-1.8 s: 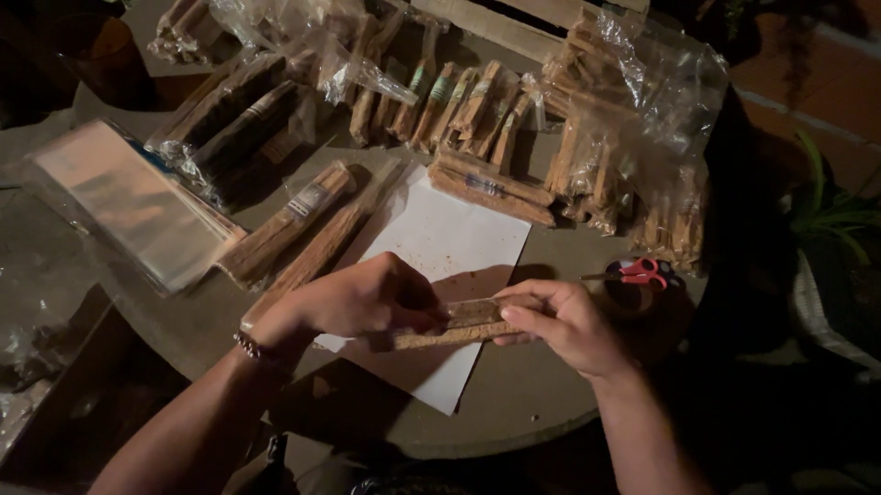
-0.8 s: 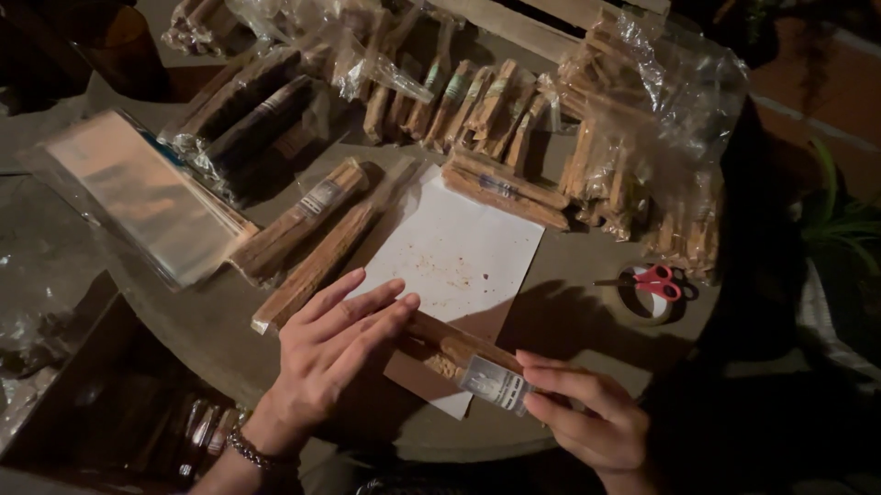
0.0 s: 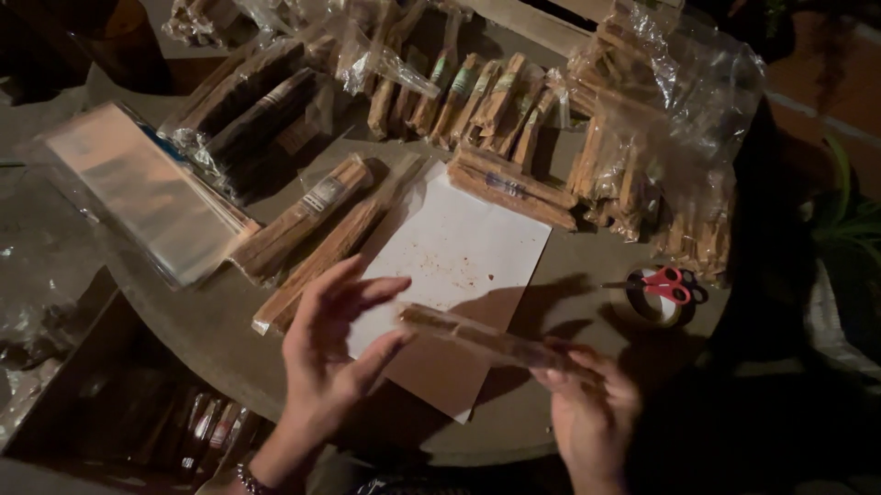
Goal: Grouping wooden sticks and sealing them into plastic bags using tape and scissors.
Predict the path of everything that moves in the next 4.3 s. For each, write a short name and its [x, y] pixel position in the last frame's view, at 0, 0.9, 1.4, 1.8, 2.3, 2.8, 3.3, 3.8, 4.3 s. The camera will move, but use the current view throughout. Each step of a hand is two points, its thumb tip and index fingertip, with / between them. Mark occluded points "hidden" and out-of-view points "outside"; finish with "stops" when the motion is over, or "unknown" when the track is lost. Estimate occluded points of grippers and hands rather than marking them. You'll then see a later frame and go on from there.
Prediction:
clear plastic bag of wooden sticks: [493, 342] [499, 312] [499, 310] [501, 310] [484, 282] [473, 277] [475, 282] [471, 321] [479, 306]
small printed label sticker: [507, 348] hidden hidden hidden [527, 319] [508, 312] [506, 317] [511, 331] [511, 328]
left hand: [407, 338]/[361, 257] [444, 354]/[442, 322] [445, 357]/[443, 331] [446, 358]/[445, 332] [446, 356]/[445, 334] [447, 357]/[448, 337] [464, 369]/[465, 357] [487, 369]/[501, 346] [492, 360]/[500, 343]
right hand: [554, 379]/[569, 358] [538, 352]/[544, 344] [536, 353]/[544, 342] [536, 352]/[544, 345] [561, 333]/[567, 339] [548, 327]/[543, 330] [538, 328]/[538, 340] [528, 332]/[523, 340] [524, 332]/[522, 341]

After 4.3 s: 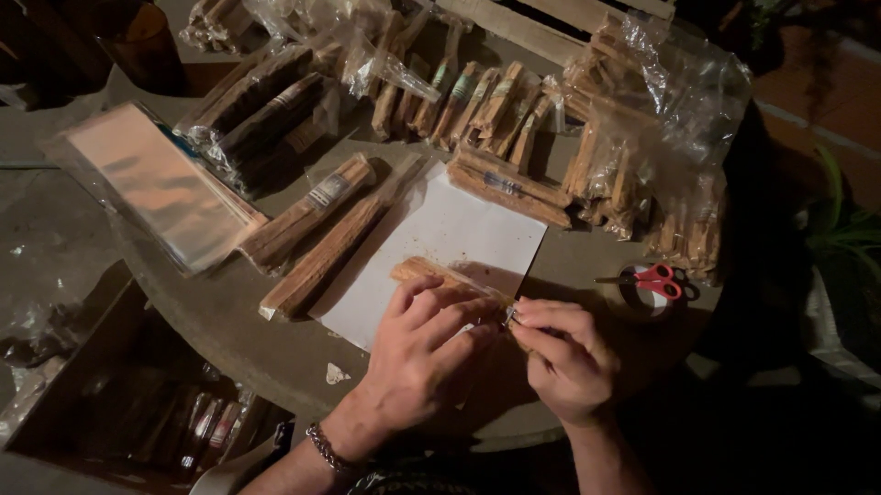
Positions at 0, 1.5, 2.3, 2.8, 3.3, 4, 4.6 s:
clear plastic bag of wooden sticks: [475, 296] [473, 386] [474, 166] [468, 165] [472, 187] stops
small printed label sticker: [505, 316] [515, 368] [490, 147] hidden hidden hidden hidden
left hand: [487, 344]/[494, 329] [483, 403]/[507, 408] [504, 171]/[485, 187] [488, 192]/[482, 199] [495, 208]/[490, 211] stops
right hand: [518, 322]/[516, 330] [546, 327]/[563, 336] [489, 172]/[505, 144] [476, 171]/[484, 156] [478, 179]/[486, 166] [478, 178]/[480, 169] [477, 185]/[484, 165]

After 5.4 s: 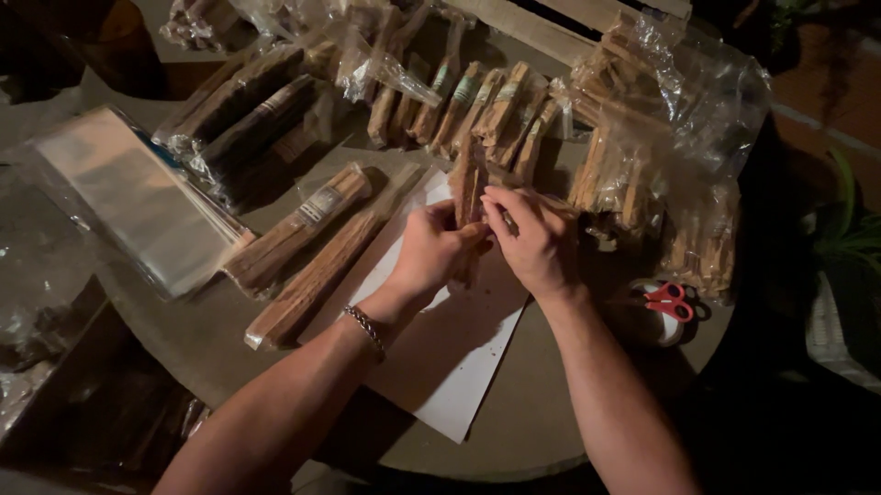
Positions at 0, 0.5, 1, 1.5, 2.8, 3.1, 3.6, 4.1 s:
left hand: [498, 223]/[495, 224] [496, 225]/[494, 224] [488, 231]/[486, 231] [489, 233]/[487, 230] [485, 222]/[482, 212] [483, 220]/[481, 213] [483, 229]/[483, 224] [487, 230]/[487, 227]
right hand: [480, 200]/[484, 190] [477, 204]/[484, 186] [474, 205]/[480, 205] [488, 199]/[503, 206] [495, 189]/[495, 199] [501, 188]/[497, 197] [497, 191]/[499, 196] [489, 191]/[500, 200]

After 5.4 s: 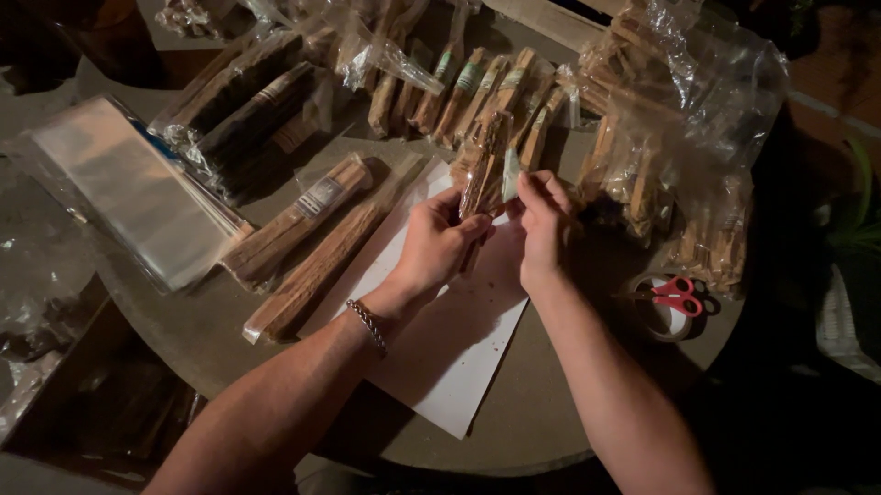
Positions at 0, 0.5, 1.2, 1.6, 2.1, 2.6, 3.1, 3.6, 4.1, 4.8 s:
clear plastic bag of wooden sticks: [479, 191] [479, 189] [482, 185] [483, 184] [483, 181] [484, 182] [484, 183] [479, 182] [471, 171] [451, 155]
small printed label sticker: [511, 175] [511, 172] [513, 170] [515, 169] [517, 167] [519, 168] [522, 169] [530, 174] [561, 156] [506, 328]
left hand: [490, 219]/[492, 202] [492, 215]/[492, 205] [496, 210]/[490, 205] [498, 212]/[494, 205] [494, 213]/[490, 209] [500, 214]/[491, 209] [502, 213]/[495, 205] [505, 209]/[493, 205] [495, 195]/[488, 180] [465, 187]/[473, 168]
right hand: [522, 171]/[521, 186] [518, 166]/[521, 183] [523, 169]/[524, 178] [535, 171]/[529, 183] [542, 171]/[537, 183] [538, 169]/[531, 189] [541, 167]/[535, 185] [548, 172]/[541, 189] [573, 162]/[563, 168] [533, 356]/[516, 340]

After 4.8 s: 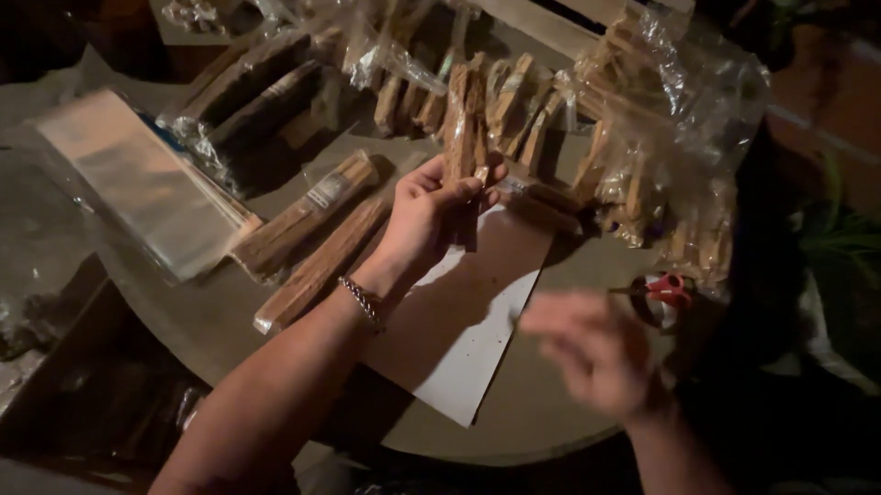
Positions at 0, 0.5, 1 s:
small printed label sticker: [519, 318] [482, 413] [485, 429]
right hand: [546, 344]/[529, 329] [498, 419]/[482, 408] [495, 449]/[479, 404]

